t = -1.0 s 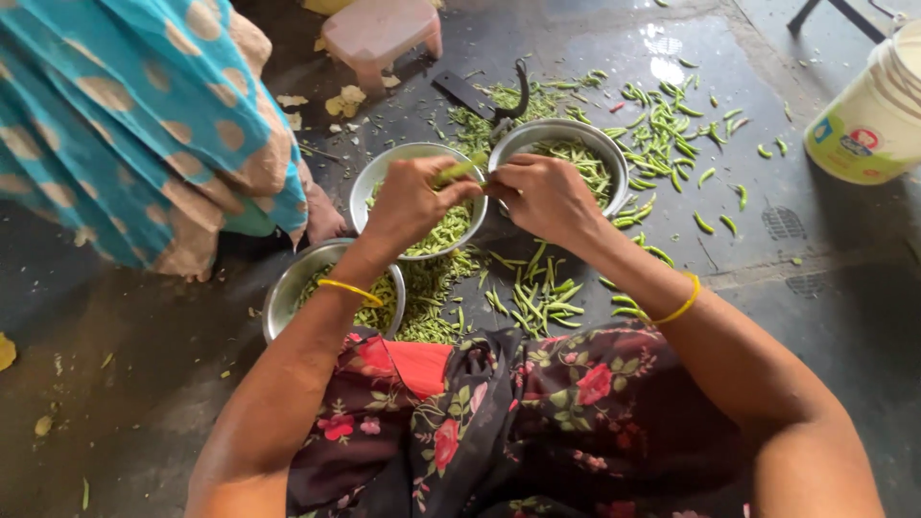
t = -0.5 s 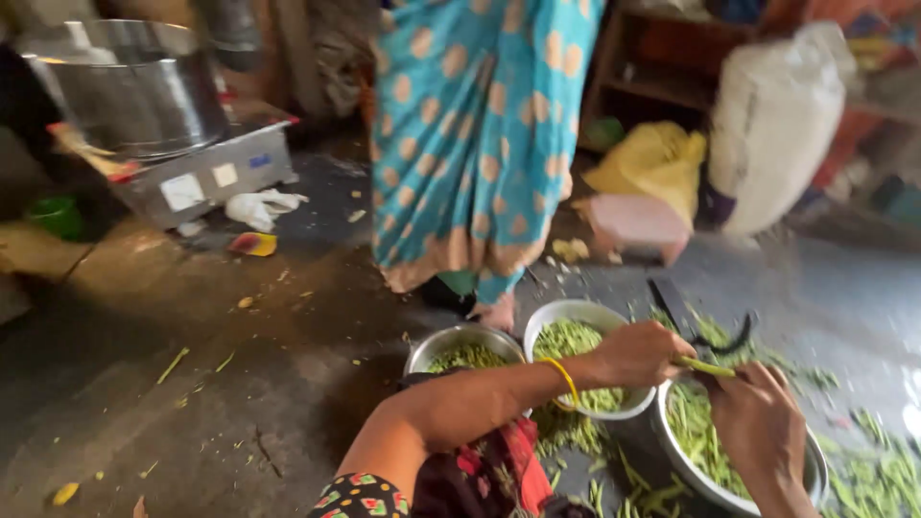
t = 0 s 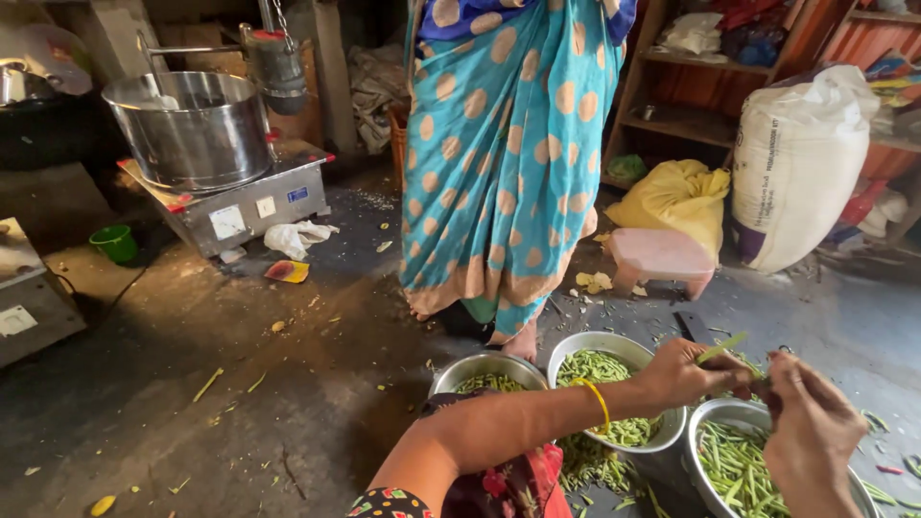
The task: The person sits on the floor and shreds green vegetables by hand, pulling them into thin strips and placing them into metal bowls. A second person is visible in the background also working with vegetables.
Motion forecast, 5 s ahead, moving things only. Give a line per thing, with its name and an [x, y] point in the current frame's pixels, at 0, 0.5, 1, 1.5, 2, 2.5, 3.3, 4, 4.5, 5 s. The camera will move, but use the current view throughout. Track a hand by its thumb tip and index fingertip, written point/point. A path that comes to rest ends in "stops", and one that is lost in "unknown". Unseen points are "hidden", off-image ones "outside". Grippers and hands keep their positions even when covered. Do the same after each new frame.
long green bean pod: [717, 351] [712, 359] [693, 372] [712, 395] [767, 409] [737, 369] [727, 377] [721, 381] [695, 338] [752, 389]
left hand: [739, 379]/[747, 378] [736, 375]/[745, 384] [738, 374]/[746, 387] [759, 409]/[769, 422] [766, 420]/[764, 407] [773, 401]/[794, 400] [778, 391]/[790, 405] [772, 380]/[782, 394] [737, 353]/[748, 355] [762, 413]/[761, 406]
right hand: [787, 366]/[783, 360] [761, 393]/[766, 382] [762, 402]/[767, 394] [774, 426]/[781, 414] [781, 429]/[791, 430] [802, 407]/[807, 395] [835, 410]/[833, 406] [799, 399]/[805, 398] [716, 422]/[729, 433] [779, 423]/[788, 428]

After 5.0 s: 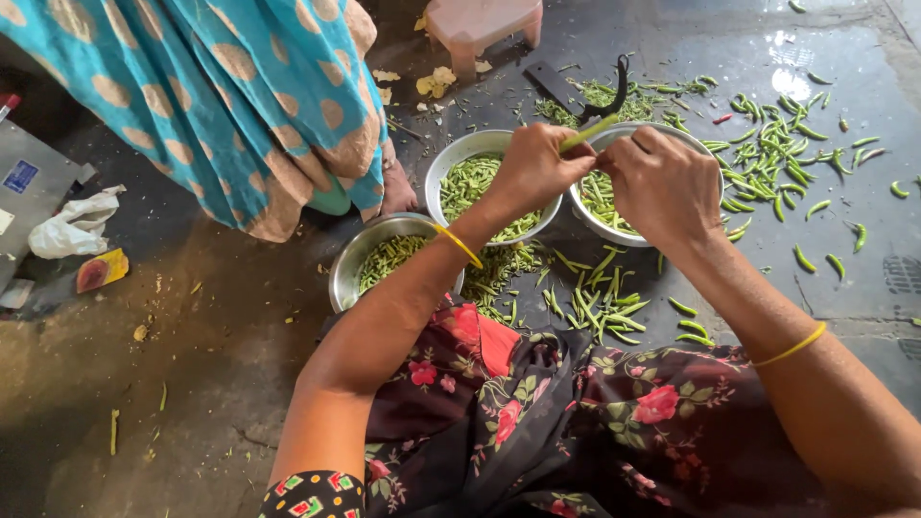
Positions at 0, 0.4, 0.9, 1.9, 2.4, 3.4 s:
long green bean pod: [576, 140] [581, 142] [555, 153] [597, 170] [603, 160] [572, 146]
left hand: [591, 158]/[588, 151] [595, 159]/[591, 158] [591, 134]/[597, 138] [609, 178]/[607, 189] [586, 168]/[582, 155] [585, 124]/[594, 122]
right hand: [606, 161]/[614, 160] [616, 168]/[616, 162] [613, 139]/[621, 138] [630, 151]/[631, 147] [630, 151]/[642, 147] [605, 114]/[615, 122]

